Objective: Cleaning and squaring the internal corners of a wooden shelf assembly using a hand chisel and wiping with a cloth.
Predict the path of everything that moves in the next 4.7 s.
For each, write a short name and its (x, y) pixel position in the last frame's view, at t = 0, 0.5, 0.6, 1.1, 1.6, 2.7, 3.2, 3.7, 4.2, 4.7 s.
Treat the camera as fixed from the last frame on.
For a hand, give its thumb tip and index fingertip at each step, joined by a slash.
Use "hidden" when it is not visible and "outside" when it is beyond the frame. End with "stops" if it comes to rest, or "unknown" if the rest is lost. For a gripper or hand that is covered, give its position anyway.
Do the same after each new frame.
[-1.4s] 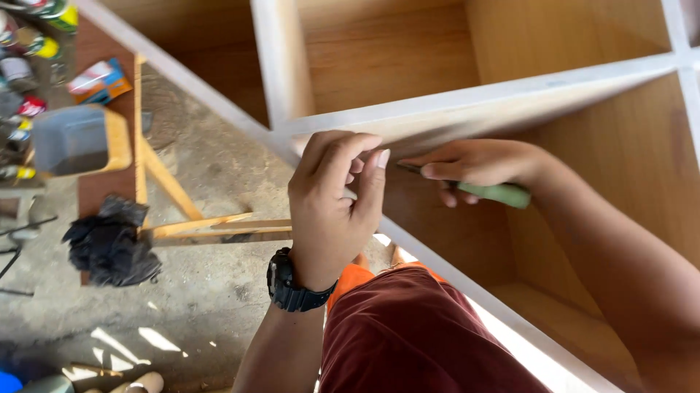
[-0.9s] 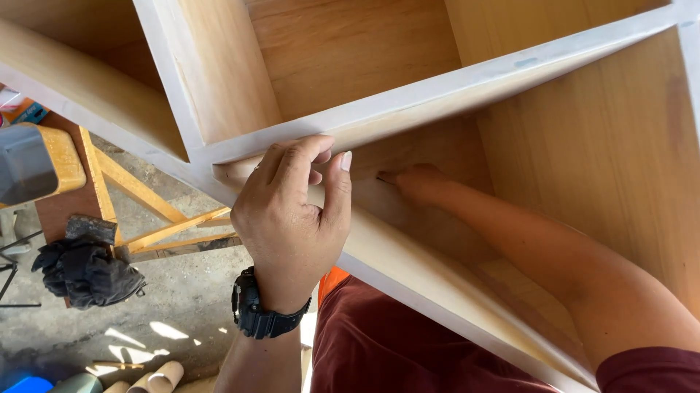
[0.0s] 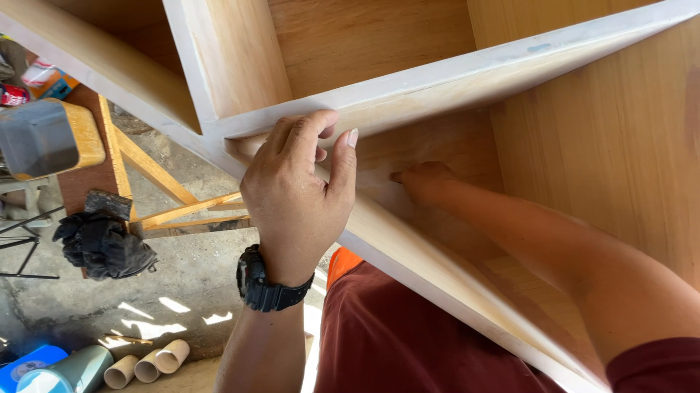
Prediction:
green-handled chisel: (379, 169) (365, 170) (355, 173) hidden hidden (306, 204) (415, 154) (411, 156) (384, 154) (379, 149)
left hand: (345, 130)/(337, 122) (342, 132)/(338, 125) (338, 132)/(336, 126) (338, 129)/(331, 120) (333, 130)/(331, 119) (157, 242)/(174, 230) (212, 208)/(209, 198) (348, 125)/(350, 105) (334, 114)/(340, 99) (339, 111)/(343, 96)
right hand: (419, 195)/(391, 178) (384, 173)/(358, 173) (376, 174)/(353, 175) (381, 183)/(372, 187) (448, 187)/(442, 190) (265, 198)/(265, 210) (389, 157)/(346, 152) (423, 153)/(391, 157) (356, 167)/(353, 169) (355, 166)/(351, 170)

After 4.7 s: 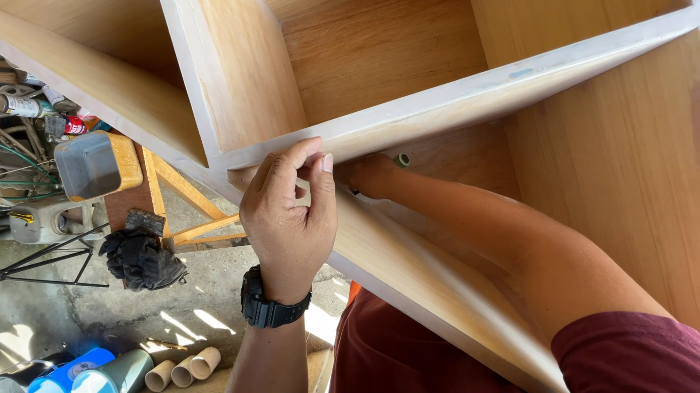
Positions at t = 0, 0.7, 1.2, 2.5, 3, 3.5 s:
green-handled chisel: (387, 170) (411, 184) (456, 182) (306, 222) (331, 205) (416, 175)
left hand: (318, 157)/(320, 144) (325, 162)/(320, 145) (326, 166)/(323, 148) (181, 242)/(194, 235) (202, 241)/(188, 216) (320, 183)/(320, 163)
right hand: (363, 188)/(360, 191) (388, 197)/(375, 196) (414, 187)/(421, 192) (269, 212)/(270, 235) (294, 198)/(272, 196) (431, 174)/(399, 174)

